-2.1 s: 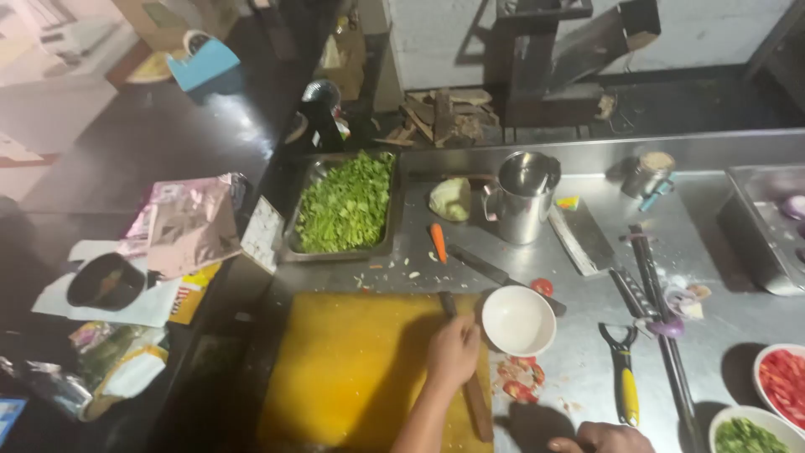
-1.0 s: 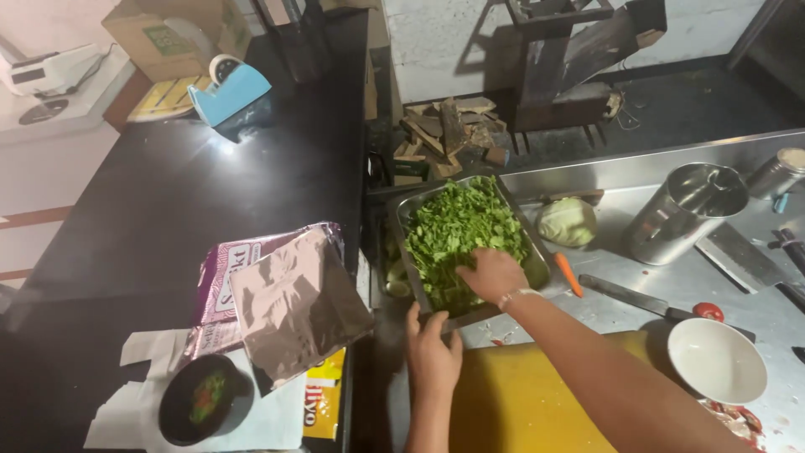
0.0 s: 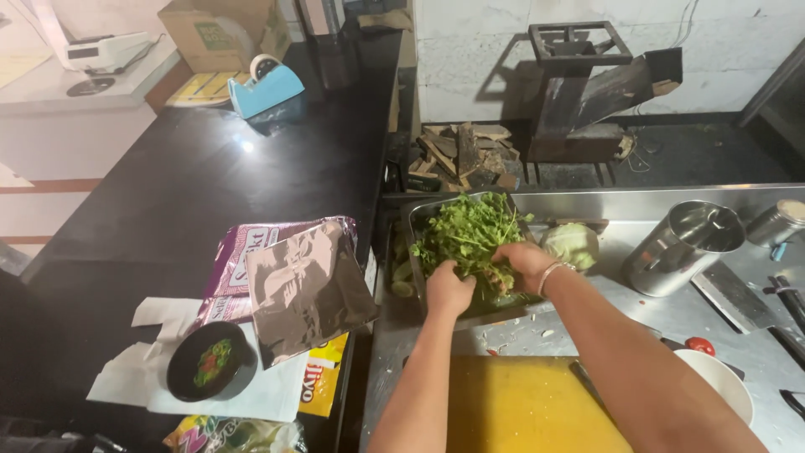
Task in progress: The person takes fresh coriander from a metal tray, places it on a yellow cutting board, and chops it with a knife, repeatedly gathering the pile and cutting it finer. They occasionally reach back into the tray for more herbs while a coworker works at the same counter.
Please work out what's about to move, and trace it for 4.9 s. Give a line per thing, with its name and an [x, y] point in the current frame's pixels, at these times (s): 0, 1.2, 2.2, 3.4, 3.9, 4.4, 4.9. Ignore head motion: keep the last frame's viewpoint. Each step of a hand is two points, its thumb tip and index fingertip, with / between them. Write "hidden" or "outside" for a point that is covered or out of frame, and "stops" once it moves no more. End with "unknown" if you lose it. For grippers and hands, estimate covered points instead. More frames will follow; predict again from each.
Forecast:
bunch of fresh coriander: [478, 237] [484, 226] [499, 176] [500, 197] [496, 201] [485, 216] [472, 222]
left hand: [471, 276]/[454, 263] [486, 249]/[487, 256] [503, 291]/[498, 282] [477, 246]/[484, 257] [496, 298]/[492, 312] [485, 247]/[481, 247] [344, 373]/[339, 356]
right hand: [496, 254]/[492, 256] [511, 236]/[514, 241] [517, 192]/[523, 197] [503, 220]/[503, 222] [495, 220]/[511, 225] [490, 236]/[484, 246] [472, 256]/[487, 268]

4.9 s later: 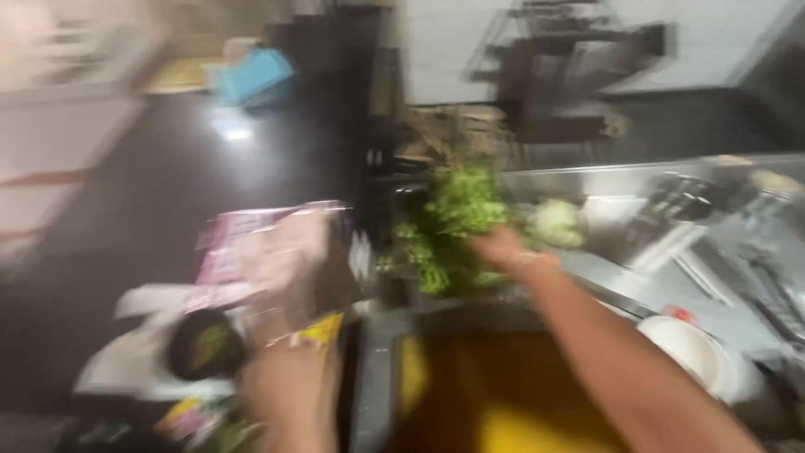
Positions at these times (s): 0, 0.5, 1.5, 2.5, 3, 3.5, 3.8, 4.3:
long kitchen knife with wooden handle: [614, 399] [614, 399] [614, 399] [614, 399] [614, 399] [610, 412] outside outside
bunch of fresh coriander: [469, 208] [481, 283] [451, 398] [461, 404] [458, 409] [461, 416] stops
small black pan with chopped vegetables: [205, 345] [338, 270] [780, 419] stops
left hand: [341, 359]/[337, 343] [391, 323]/[387, 311] [570, 427]/[556, 373] [525, 432]/[524, 412] [524, 442]/[520, 443] [520, 440]/[522, 438] [510, 451]/[525, 452] outside
right hand: [469, 242]/[485, 254] [479, 323]/[483, 315] outside [569, 440]/[543, 406] [548, 446]/[533, 425] [614, 446]/[629, 436] outside outside

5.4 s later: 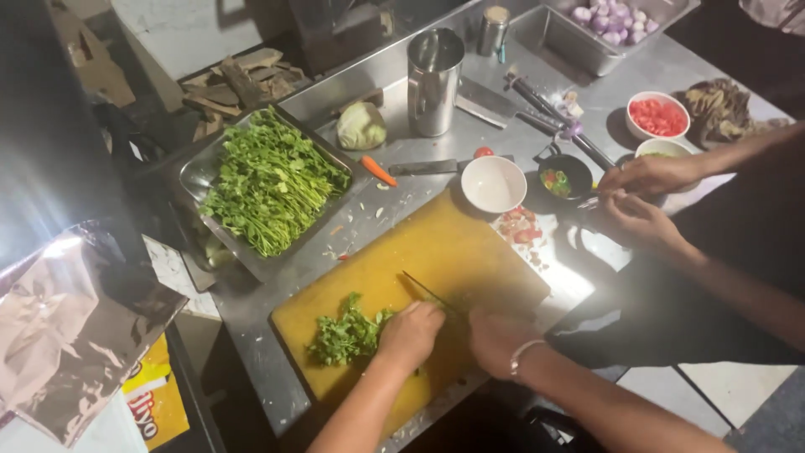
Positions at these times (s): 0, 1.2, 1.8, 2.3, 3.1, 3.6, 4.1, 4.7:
long kitchen knife with wooden handle: [449, 307] [430, 307] [476, 330] [442, 327] [473, 319] [473, 326] [470, 342] [443, 333]
bunch of fresh coriander: [364, 333] [369, 330] [367, 330] [371, 331] [375, 329] [382, 333] stops
left hand: [432, 323]/[438, 321] [428, 331]/[435, 326] [426, 330]/[432, 327] [424, 330]/[430, 325] [443, 346]/[432, 327] [433, 338]/[428, 326] [420, 337]/[426, 333] [424, 340]/[428, 335]
right hand: [488, 338]/[491, 335] [468, 332]/[472, 327] [515, 365]/[516, 354] [479, 366]/[489, 358] [499, 362]/[511, 354] [500, 366]/[511, 358] [507, 352]/[517, 386] [479, 364]/[489, 360]

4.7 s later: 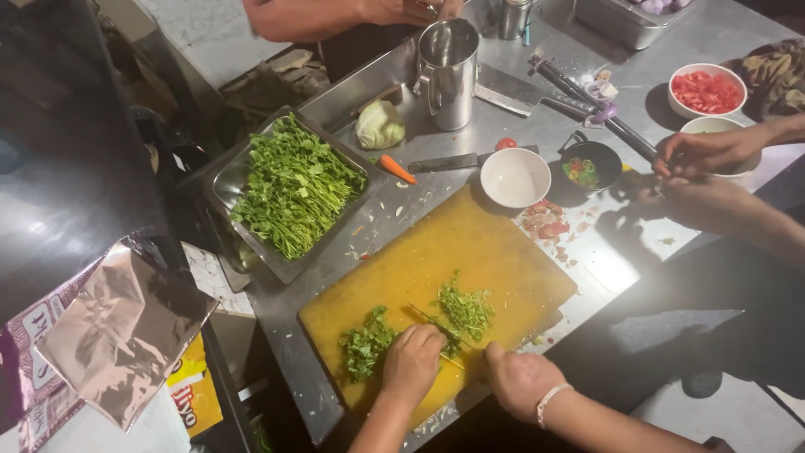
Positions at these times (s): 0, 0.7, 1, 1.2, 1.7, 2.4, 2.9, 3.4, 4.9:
long kitchen knife with wooden handle: [454, 337] [465, 340] [478, 357] [440, 340] [472, 363] [471, 334] [476, 339] [450, 335] [458, 356]
bunch of fresh coriander: [392, 338] [395, 339] [392, 336] [398, 332] [401, 330] [414, 328] [417, 324] [418, 326] [427, 323]
left hand: [435, 344]/[440, 339] [446, 368]/[438, 345] [430, 351]/[436, 346] [430, 347]/[433, 345] [429, 346]/[431, 345] [447, 334]/[444, 336] [439, 339]/[442, 337] [437, 341]/[440, 343] [427, 351]/[432, 345]
right hand: [492, 370]/[503, 365] [501, 375]/[513, 368] [514, 386]/[524, 375] [484, 376]/[490, 370] [512, 396]/[517, 384] [505, 375]/[517, 363] [512, 377]/[516, 363] [489, 372]/[500, 365] [501, 386]/[507, 384]

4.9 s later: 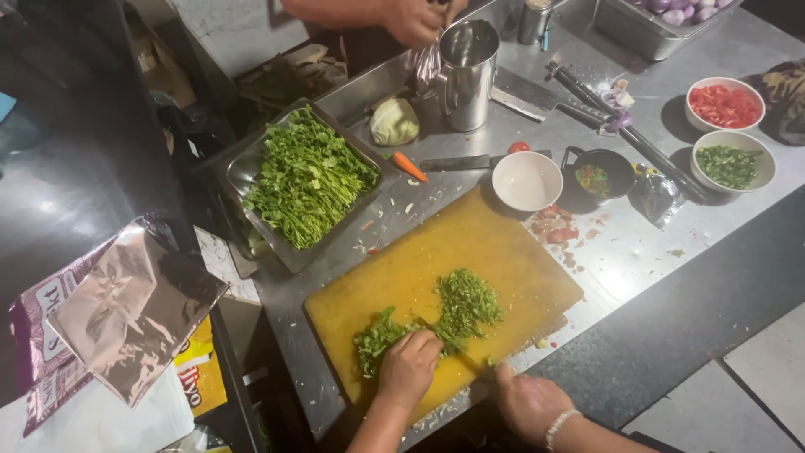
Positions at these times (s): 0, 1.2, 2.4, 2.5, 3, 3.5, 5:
long kitchen knife with wooden handle: [463, 357] [473, 328] [468, 344] [460, 340] [454, 355] [470, 368] [464, 351]
bunch of fresh coriander: [434, 323] [444, 319] [456, 314] stops
left hand: [433, 351]/[438, 346] [430, 351]/[430, 346] [437, 350]/[441, 340] [441, 346]/[442, 343] [433, 351]/[431, 351] [426, 352]/[431, 348] [420, 351]/[421, 342]
right hand: [505, 389]/[511, 389] [501, 368]/[517, 361] [496, 384]/[513, 376] [490, 379]/[507, 370] [494, 389]/[503, 383] [513, 403]/[521, 397] [492, 386]/[510, 380]

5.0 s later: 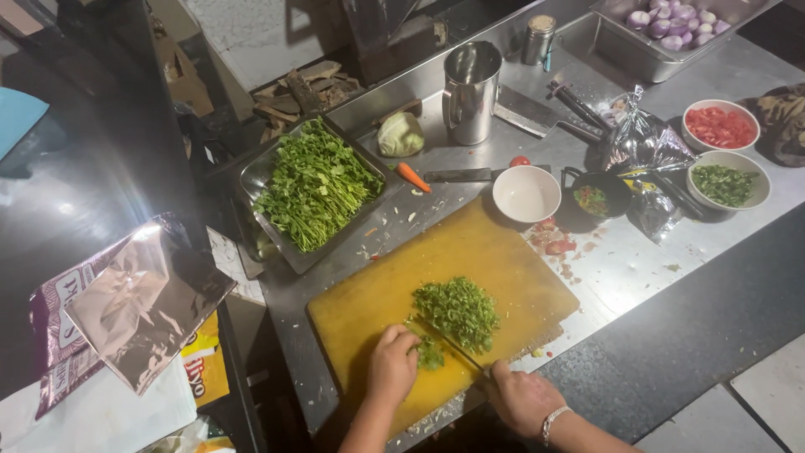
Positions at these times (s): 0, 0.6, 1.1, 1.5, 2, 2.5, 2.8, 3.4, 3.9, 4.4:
long kitchen knife with wooden handle: [458, 351] [455, 350] [449, 359] [447, 362] [458, 375] [463, 379] [464, 348] [460, 350] [462, 366] [463, 364]
left hand: [415, 350]/[417, 342] [430, 353]/[425, 353] [427, 356]/[428, 350] [420, 359]/[425, 355] [418, 364]/[420, 355] [414, 360]/[414, 356] [413, 360]/[409, 350] [422, 355]/[423, 348] [415, 358]/[421, 351] [417, 359]/[425, 357]
right hand: [484, 386]/[502, 382] [485, 387]/[501, 382] [486, 395]/[497, 396] [487, 386]/[495, 395] [506, 408]/[512, 402] [503, 418]/[510, 414] [497, 386]/[510, 379] [500, 383]/[504, 366] [506, 392]/[511, 384] [501, 399]/[504, 375]

